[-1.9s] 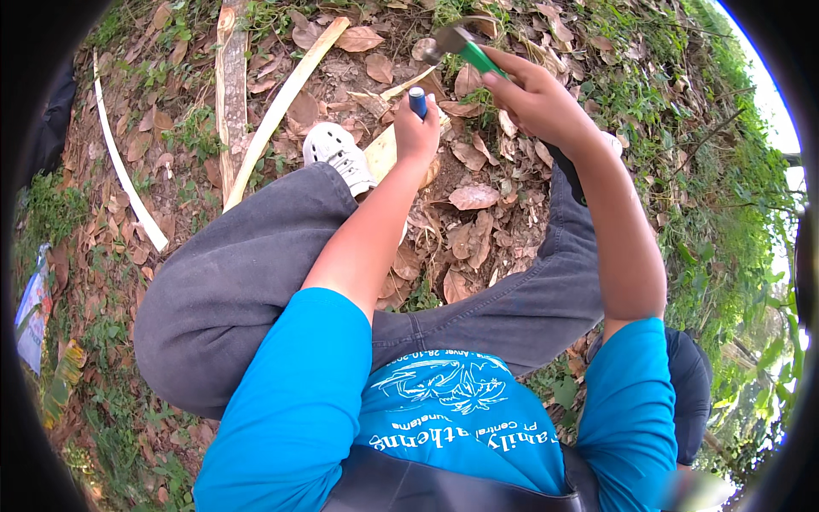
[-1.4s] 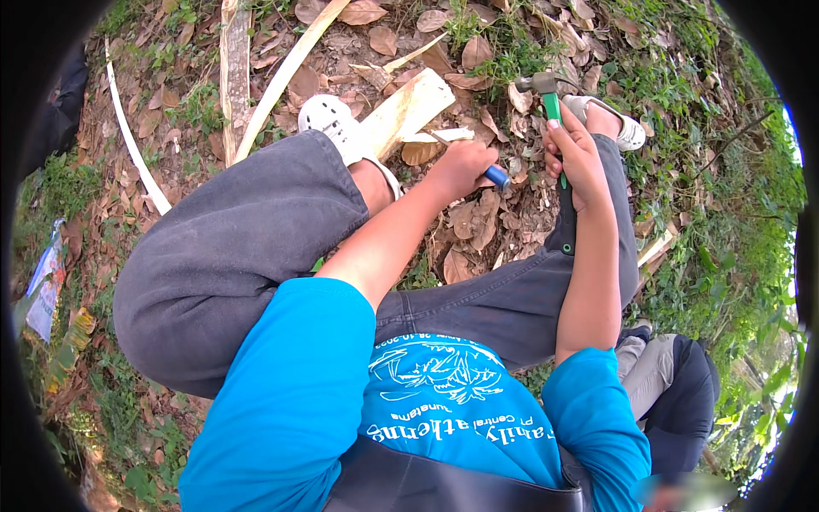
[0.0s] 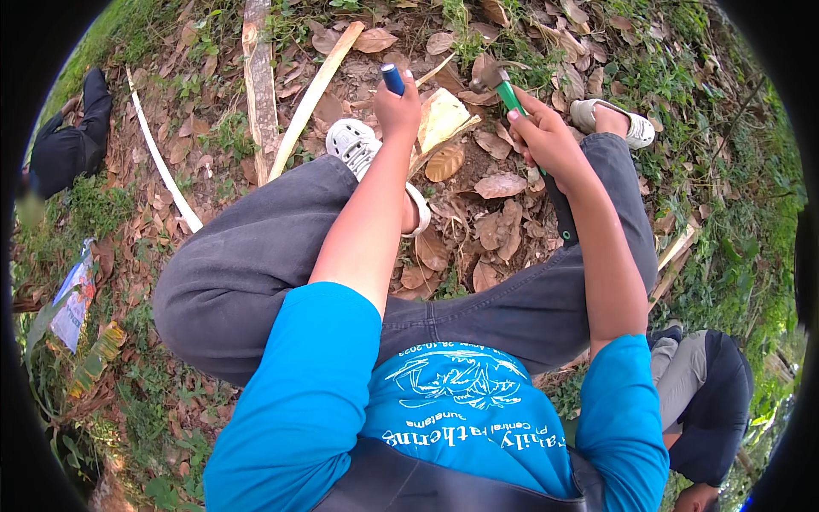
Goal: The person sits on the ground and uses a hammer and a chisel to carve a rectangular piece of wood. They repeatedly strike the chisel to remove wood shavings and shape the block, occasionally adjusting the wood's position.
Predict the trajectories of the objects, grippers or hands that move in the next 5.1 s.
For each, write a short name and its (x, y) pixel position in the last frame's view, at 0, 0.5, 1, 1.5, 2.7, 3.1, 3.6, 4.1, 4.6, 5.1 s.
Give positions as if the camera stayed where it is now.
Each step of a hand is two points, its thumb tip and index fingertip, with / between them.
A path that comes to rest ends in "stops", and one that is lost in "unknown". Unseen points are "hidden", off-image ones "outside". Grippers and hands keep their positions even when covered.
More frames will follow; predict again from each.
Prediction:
green and black claw hammer: (534, 147) (476, 89) (405, 35) (408, 51) (420, 19) (416, 57) (439, 61) (553, 199) (537, 182) (528, 188)
blue-handled chisel: (401, 105) (401, 106) (408, 109) (391, 115) (404, 108) (402, 116) (413, 125) (471, 194) (406, 125) (369, 123)
long pointed wood sliver: hidden hidden hidden hidden hidden hidden hidden (452, 173) (465, 149) (465, 149)
left hand: (406, 73)/(402, 91) (411, 77)/(409, 90) (419, 81)/(417, 92) (404, 80)/(404, 96) (407, 85)/(406, 96) (404, 90)/(403, 100) (428, 103)/(424, 110) (506, 197)/(491, 193) (425, 97)/(419, 111) (373, 88)/(367, 101)
right hand: (505, 112)/(504, 83) (404, 31)/(390, 13) (390, 34)/(386, 22) (392, 45)/(391, 38) (375, 23)/(377, 4) (386, 54)/(387, 47) (399, 62)/(404, 55) (541, 159)/(539, 161) (527, 136)/(522, 132) (515, 142)/(513, 147)

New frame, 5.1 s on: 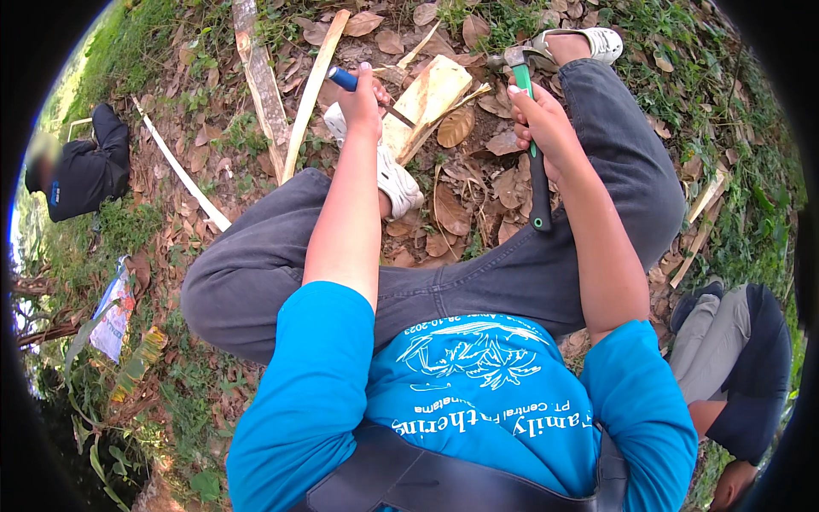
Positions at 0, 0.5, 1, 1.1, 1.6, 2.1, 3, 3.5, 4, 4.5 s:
green and black claw hammer: (532, 134) (532, 133) (527, 136) (528, 137) (533, 136) (528, 137) (521, 139) (519, 140) stops
blue-handled chisel: (369, 97) (374, 97) (439, 112) (466, 133) (427, 112) (371, 107) (399, 85) (366, 110) (375, 105) (384, 104)
long pointed wood sliver: (461, 102) (461, 102) (473, 112) (465, 111) (486, 166) stops
left hand: (366, 63)/(363, 77) (368, 69)/(363, 79) (460, 94)/(448, 102) (491, 128)/(481, 127) (447, 89)/(437, 102) (370, 77)/(369, 88) (411, 58)/(401, 70) (362, 79)/(355, 90) (371, 74)/(367, 85) (381, 76)/(377, 87)
right hand: (509, 89)/(510, 95) (504, 90)/(507, 99) (501, 92)/(505, 101) (506, 91)/(508, 99) (509, 89)/(511, 98) (502, 94)/(508, 105) (496, 98)/(498, 102) unknown

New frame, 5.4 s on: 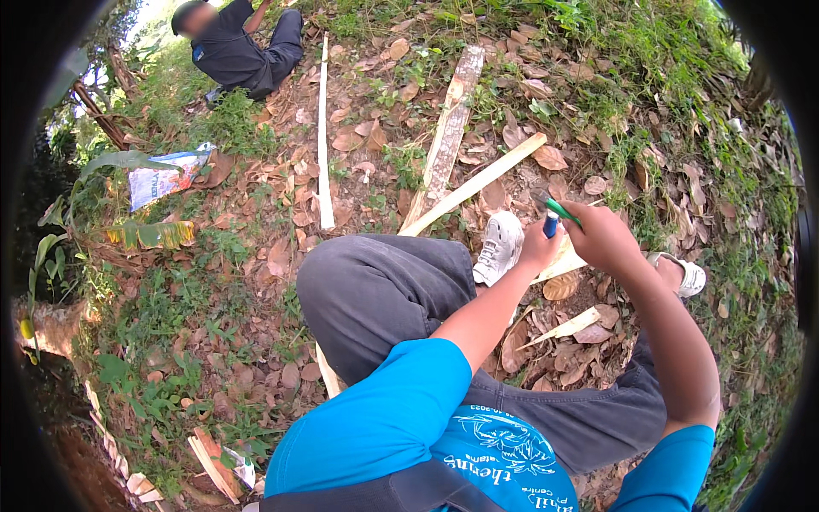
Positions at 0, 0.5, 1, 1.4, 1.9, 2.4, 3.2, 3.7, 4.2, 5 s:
green and black claw hammer: (591, 236) (606, 247) (627, 325) (607, 335) (582, 347) (560, 355) stops
blue-handled chisel: (545, 243) (550, 255) (568, 274) (560, 277) (568, 261) (608, 303) (558, 279) (569, 289) (584, 293) (592, 304)
pale rectangular wood block: (553, 259) (553, 259) (553, 259) (553, 259) (553, 259) (553, 259) (547, 256) (553, 268) (562, 271) (574, 264)
left hand: (561, 226)/(557, 230) (561, 249)/(555, 251) (589, 289)/(592, 277) (579, 289)/(583, 281) (599, 258)/(590, 257) (573, 324)/(601, 287) (498, 293)/(497, 244) (509, 286)/(510, 252) (526, 314)/(520, 257) (560, 289)/(538, 243)
right hand: (569, 218)/(561, 198) (586, 232)/(582, 216) (610, 279)/(610, 282) (596, 284)/(594, 289) (551, 316)/(555, 315) (604, 295)/(589, 301) (553, 295)/(562, 293) (563, 303)/(569, 288) (574, 299)/(578, 286) (589, 302)/(598, 282)

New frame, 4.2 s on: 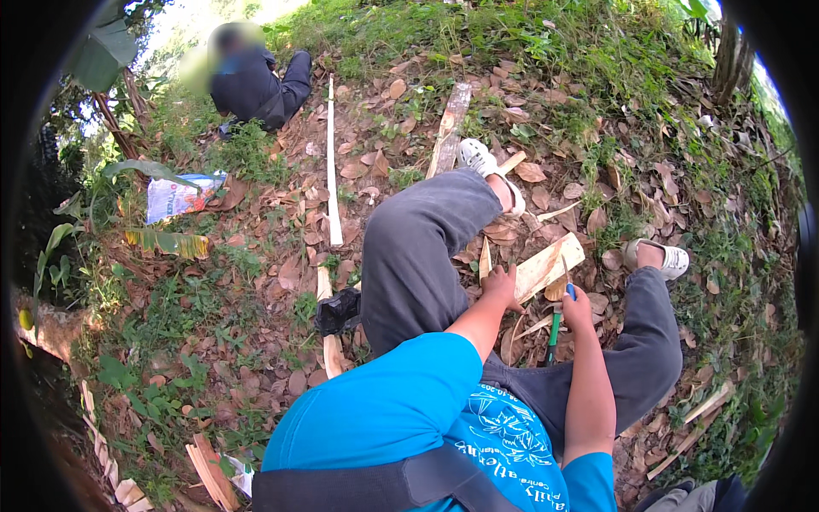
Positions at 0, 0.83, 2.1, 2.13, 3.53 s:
blue-handled chisel: (569, 287) (577, 291) (678, 465) (685, 437) (568, 352)
pale rectangular wood block: (545, 268) (552, 253) (528, 276) (531, 277) (530, 299)
left hand: (518, 314)/(507, 263) (544, 278)/(520, 243) (519, 302)/(511, 261) (520, 306)/(511, 262) (527, 325)/(511, 290)
right hand: (560, 293)/(563, 282) (573, 288)/(580, 271) (674, 472)/(672, 470) (680, 453)/(680, 449) (573, 382)/(576, 351)

